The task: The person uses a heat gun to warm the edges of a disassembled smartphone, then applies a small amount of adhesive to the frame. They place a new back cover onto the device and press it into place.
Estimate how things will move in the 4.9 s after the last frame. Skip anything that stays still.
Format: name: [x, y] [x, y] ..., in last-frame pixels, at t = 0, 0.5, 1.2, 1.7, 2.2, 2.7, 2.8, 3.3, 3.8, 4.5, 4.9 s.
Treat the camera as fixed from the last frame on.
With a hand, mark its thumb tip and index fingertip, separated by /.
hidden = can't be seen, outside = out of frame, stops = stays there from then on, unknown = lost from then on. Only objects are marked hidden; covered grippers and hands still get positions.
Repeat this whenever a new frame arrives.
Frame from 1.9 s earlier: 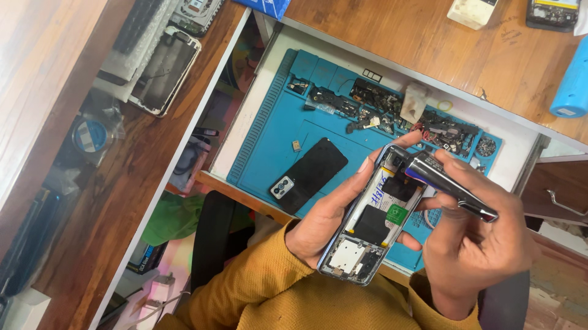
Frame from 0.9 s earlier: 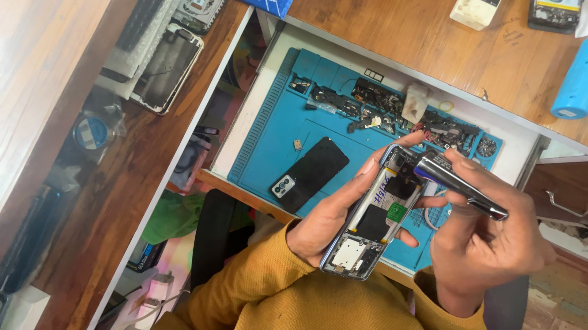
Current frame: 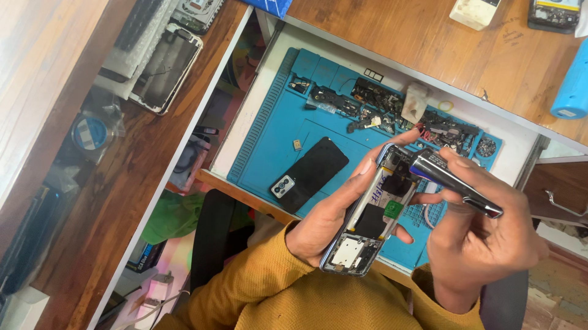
left hand: [368, 159]/[411, 132] [368, 159]/[411, 132] [359, 154]/[406, 135] [360, 153]/[407, 135] [359, 152]/[406, 133] [357, 153]/[400, 133] [359, 154]/[402, 133] [359, 156]/[401, 132] [361, 154]/[403, 131] [363, 155]/[401, 129] [360, 155]/[396, 127]
right hand: [459, 173]/[463, 169] [465, 175]/[464, 167] [463, 174]/[463, 169] [468, 174]/[466, 169] [466, 174]/[466, 170] [463, 174]/[465, 166] [460, 176]/[461, 168] [460, 176]/[463, 170] [462, 176]/[466, 174] [471, 175]/[477, 175] [469, 174]/[474, 176]

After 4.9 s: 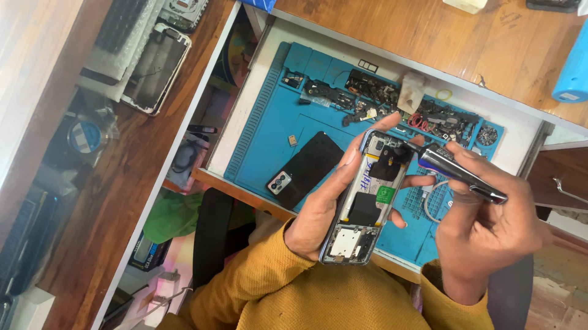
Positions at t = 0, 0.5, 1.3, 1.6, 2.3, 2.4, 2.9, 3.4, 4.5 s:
right hand: [465, 164]/[471, 166] [462, 164]/[471, 166] [460, 166]/[468, 164] [462, 168]/[472, 163] [467, 168]/[477, 163] [468, 168]/[477, 163] [470, 165]/[481, 158] [467, 167]/[474, 166] [469, 171]/[477, 169]

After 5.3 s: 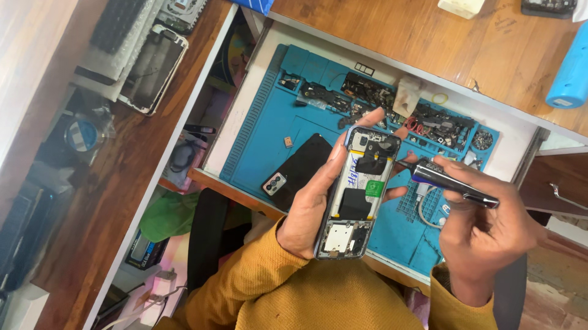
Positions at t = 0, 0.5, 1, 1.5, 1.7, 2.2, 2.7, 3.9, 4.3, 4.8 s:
opened smartphone with exposed battery: [357, 193] [363, 193] [361, 190] [360, 188] [360, 188] [359, 186] [359, 186] [348, 154] [383, 166] [384, 211]
black adhesive tube: [453, 184] [461, 181] [455, 184] [452, 181] [454, 185] [455, 183] [455, 182] [425, 148] [473, 138] [501, 148]
left hand: [338, 145]/[374, 110] [344, 143]/[382, 112] [339, 138]/[378, 107] [339, 133]/[379, 105] [339, 134]/[379, 106] [338, 133]/[378, 105] [337, 132]/[380, 104] [333, 150]/[289, 83] [285, 125]/[344, 76] [367, 145]/[424, 153]
right hand: [469, 187]/[465, 166] [469, 178]/[472, 167] [473, 194]/[466, 169] [472, 186]/[465, 165] [465, 178]/[461, 170] [471, 188]/[466, 164] [476, 193]/[465, 165] [443, 154]/[421, 131] [500, 151]/[471, 122] [526, 170]/[511, 144]

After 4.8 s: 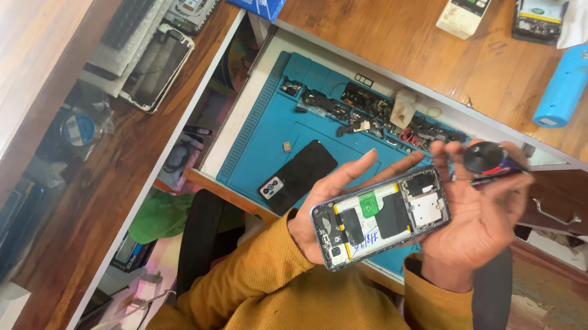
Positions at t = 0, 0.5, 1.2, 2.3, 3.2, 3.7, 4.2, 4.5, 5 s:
opened smartphone with exposed battery: [380, 218] [367, 194] [367, 194] [365, 194] stops
black adhesive tube: [492, 162] [445, 211] [400, 213] [396, 216] [408, 203] [407, 202] [416, 197] [413, 197] [409, 202]
left hand: [366, 153]/[420, 163] [354, 138]/[403, 127] [358, 139]/[399, 128] [361, 144]/[402, 125] [363, 143]/[404, 126] [360, 144]/[398, 128] stops
right hand: [514, 183]/[501, 158] [441, 217]/[462, 191] [396, 207]/[403, 193] [413, 214]/[400, 199] [422, 194]/[411, 182] [422, 198]/[409, 183] [429, 191]/[420, 177] [421, 192]/[419, 182] [421, 198]/[412, 182]

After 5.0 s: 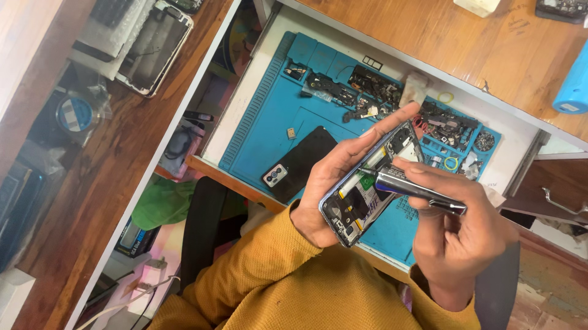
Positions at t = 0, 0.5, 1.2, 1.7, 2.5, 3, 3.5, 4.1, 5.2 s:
black adhesive tube: [418, 191] [432, 177] [429, 181] [434, 174] [433, 179] [444, 166] [440, 173] [437, 171] [442, 164]
left hand: [368, 133]/[410, 114] [368, 132]/[410, 113] [368, 131]/[407, 118] [364, 134]/[409, 112] [366, 133]/[408, 120] [365, 136]/[410, 117] [362, 135]/[410, 116] [358, 134]/[403, 119] [357, 135]/[401, 122]
right hand: [431, 187]/[422, 171] [439, 165]/[439, 158] [438, 171]/[434, 161] [439, 164]/[442, 156] [438, 169]/[438, 161] [440, 157]/[449, 153] [439, 166]/[448, 157] [437, 165]/[443, 158] [441, 154]/[450, 149]

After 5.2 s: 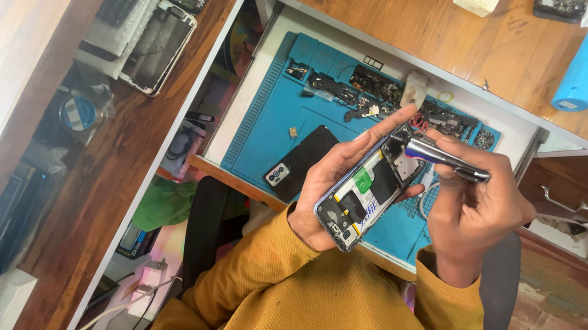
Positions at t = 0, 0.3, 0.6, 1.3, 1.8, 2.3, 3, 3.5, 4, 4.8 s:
black adhesive tube: [445, 160] [449, 159] [449, 159] [459, 155] [456, 155] [451, 151] [456, 151] [486, 155] [474, 162] [468, 163]
left hand: [360, 133]/[403, 120] [361, 132]/[405, 120] [360, 133]/[407, 117] [363, 133]/[407, 123] [360, 133]/[404, 118] [354, 130]/[402, 128] [356, 134]/[407, 137] [356, 134]/[408, 131] [354, 135]/[408, 133] [356, 137]/[410, 136]
right hand: [444, 151]/[452, 146] [452, 147]/[455, 148] [451, 148]/[453, 146] [456, 144]/[465, 141] [456, 143]/[462, 141] [449, 141]/[457, 143] [452, 144]/[463, 143] [482, 152]/[498, 149] [468, 158]/[481, 154] [467, 152]/[475, 152]

